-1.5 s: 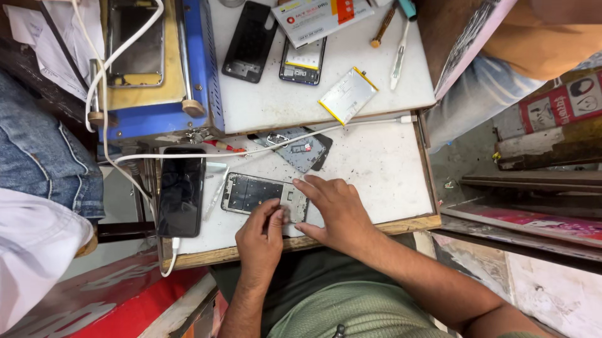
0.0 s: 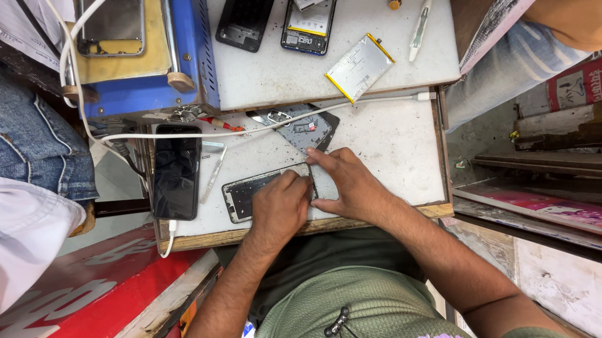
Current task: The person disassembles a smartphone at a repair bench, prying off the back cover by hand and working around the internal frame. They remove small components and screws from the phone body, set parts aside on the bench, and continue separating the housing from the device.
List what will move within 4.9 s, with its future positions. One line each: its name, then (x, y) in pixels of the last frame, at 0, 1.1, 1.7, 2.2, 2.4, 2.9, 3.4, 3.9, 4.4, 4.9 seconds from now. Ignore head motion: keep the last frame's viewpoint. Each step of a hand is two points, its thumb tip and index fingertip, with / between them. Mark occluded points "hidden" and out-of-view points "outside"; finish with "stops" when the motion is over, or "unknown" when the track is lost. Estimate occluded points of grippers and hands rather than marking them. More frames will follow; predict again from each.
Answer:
pink floral cloth rag: hidden outside outside outside (290, 170) (258, 188) (308, 177) (344, 168) (305, 234) (369, 153)
left hand: (307, 191)/(309, 181) (272, 178)/(276, 173) (254, 206)/(251, 200) (235, 211)/(231, 206) (238, 212)/(235, 209) (268, 222)/(265, 217) (268, 222)/(264, 218) (267, 222)/(265, 217) (258, 218)/(259, 215) (230, 220)/(235, 213)
right hand: (316, 204)/(306, 149) (309, 208)/(291, 169) outside outside (284, 163)/(293, 156) (244, 185)/(245, 177) (298, 193)/(304, 178) (333, 190)/(337, 178) (308, 249)/(300, 237) (277, 215)/(255, 182)

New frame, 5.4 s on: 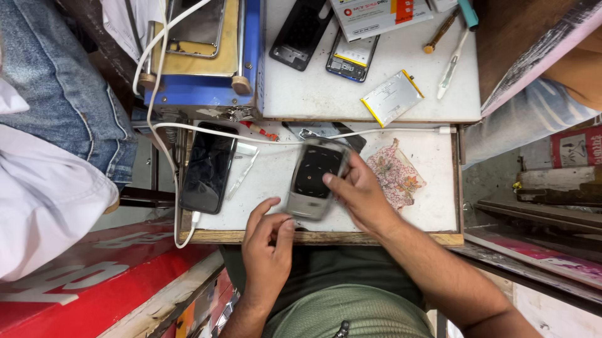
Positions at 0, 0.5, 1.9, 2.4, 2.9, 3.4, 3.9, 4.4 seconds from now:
left hand: (288, 225)/(288, 221) (319, 187)/(318, 177) (348, 160)/(346, 152) (345, 154)/(343, 146) (348, 160)/(345, 153) (350, 159)/(348, 152) (351, 160)/(349, 152) (353, 165)/(351, 156)
right hand: (324, 178)/(324, 157) (343, 188)/(339, 155) (349, 178)/(343, 149) (348, 179)/(344, 150) (349, 182)/(345, 152) stops

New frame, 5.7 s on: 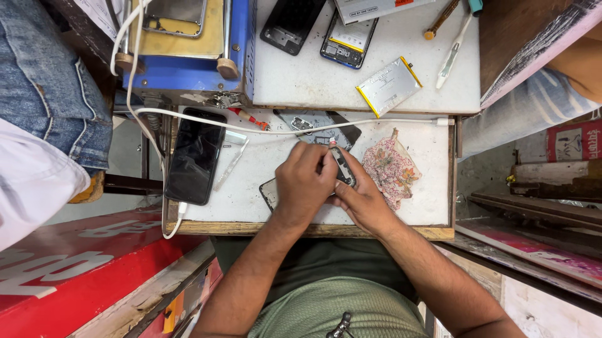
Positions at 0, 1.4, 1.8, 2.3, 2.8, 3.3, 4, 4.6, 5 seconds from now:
smartphone mid-frame with black panel: (308, 178) (291, 192) (308, 175) (304, 179) (310, 174) (312, 174) (336, 181) (309, 172) (311, 173)
left hand: (328, 152)/(327, 152) (255, 163)/(253, 157) (251, 174)/(248, 172) (297, 182)/(288, 179) (310, 185)/(301, 183) (312, 183)/(302, 180) (340, 200)/(336, 197) (318, 183)/(308, 179) (318, 187)/(309, 185)
right hand: (333, 183)/(332, 148) (317, 203)/(312, 177) (339, 193)/(340, 170) (331, 163)/(327, 155) (333, 158)/(322, 150) (334, 164)/(324, 152) (353, 166)/(355, 167) (336, 184)/(337, 178) (328, 171)/(327, 159)

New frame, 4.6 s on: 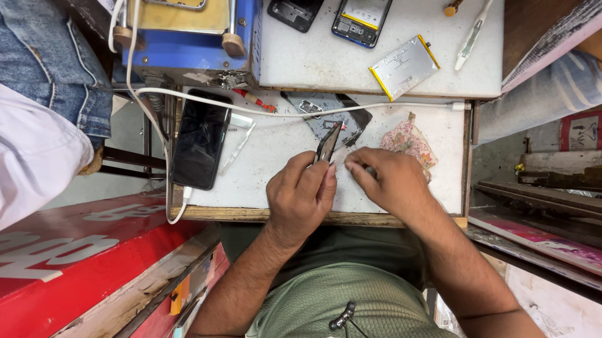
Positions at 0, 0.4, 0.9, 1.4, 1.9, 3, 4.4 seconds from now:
smartphone mid-frame with black panel: (325, 155) (326, 157) (332, 157) (321, 153) (335, 162) (302, 166) (312, 166)
small metal blade: (332, 164) (334, 170) (339, 172) (341, 176) (344, 179) hidden hidden
left hand: (334, 167)/(325, 162) (335, 171)/(325, 169) (339, 173)/(328, 169) (328, 165)/(317, 161) (346, 182)/(335, 177) (262, 153)/(259, 146) (279, 138)/(277, 134)
right hand: (351, 169)/(352, 163) (344, 155)/(343, 142) (349, 148)/(350, 147) (340, 170)/(346, 167) (345, 150)/(347, 149) (318, 198)/(313, 159) (327, 200)/(336, 177)

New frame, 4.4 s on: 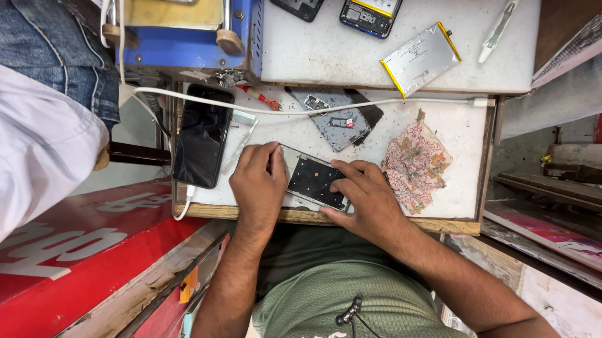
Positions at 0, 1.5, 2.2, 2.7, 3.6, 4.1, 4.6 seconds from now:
smartphone mid-frame with black panel: (310, 178) (301, 189) (296, 185) (296, 177) (300, 173) (298, 177) (298, 178)
left hand: (276, 148)/(274, 144) (256, 163)/(259, 158) (275, 177)/(272, 165) (335, 184)/(336, 173) (341, 177)/(339, 168) (339, 175)/(337, 167) (335, 176)/(332, 169)
right hand: (327, 213)/(336, 190) (340, 208)/(355, 160) (323, 196)/(323, 158) (327, 201)/(326, 153) (331, 198)/(327, 155) (322, 196)/(323, 158) (323, 199)/(323, 160)

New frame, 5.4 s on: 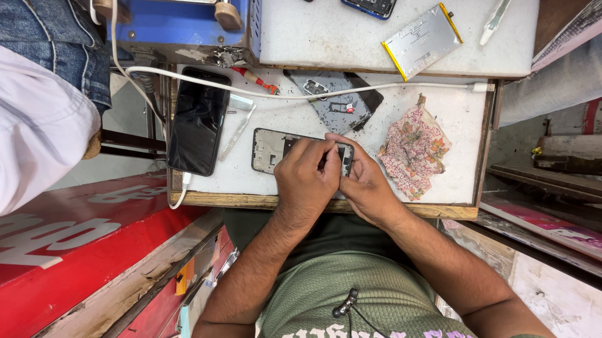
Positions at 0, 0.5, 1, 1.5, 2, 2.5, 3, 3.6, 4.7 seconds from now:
smartphone mid-frame with black panel: (303, 155) (304, 154) (304, 158) (299, 162) (290, 152) (295, 152) (300, 149) (303, 146) (303, 155)
left hand: (334, 149)/(330, 144) (328, 147)/(325, 142) (283, 139)/(281, 136) (248, 140)/(245, 129) (236, 142)/(234, 142) (259, 122)/(258, 114) (273, 109)/(269, 101) (276, 104)/(272, 99) (277, 112)/(274, 105)
right hand: (332, 180)/(328, 138) (332, 178)/(330, 138) (329, 180)/(327, 140) (327, 176)/(322, 140) (320, 169)/(320, 141) (321, 175)/(315, 147) (326, 169)/(318, 147) (329, 166)/(321, 144) (329, 175)/(321, 150)

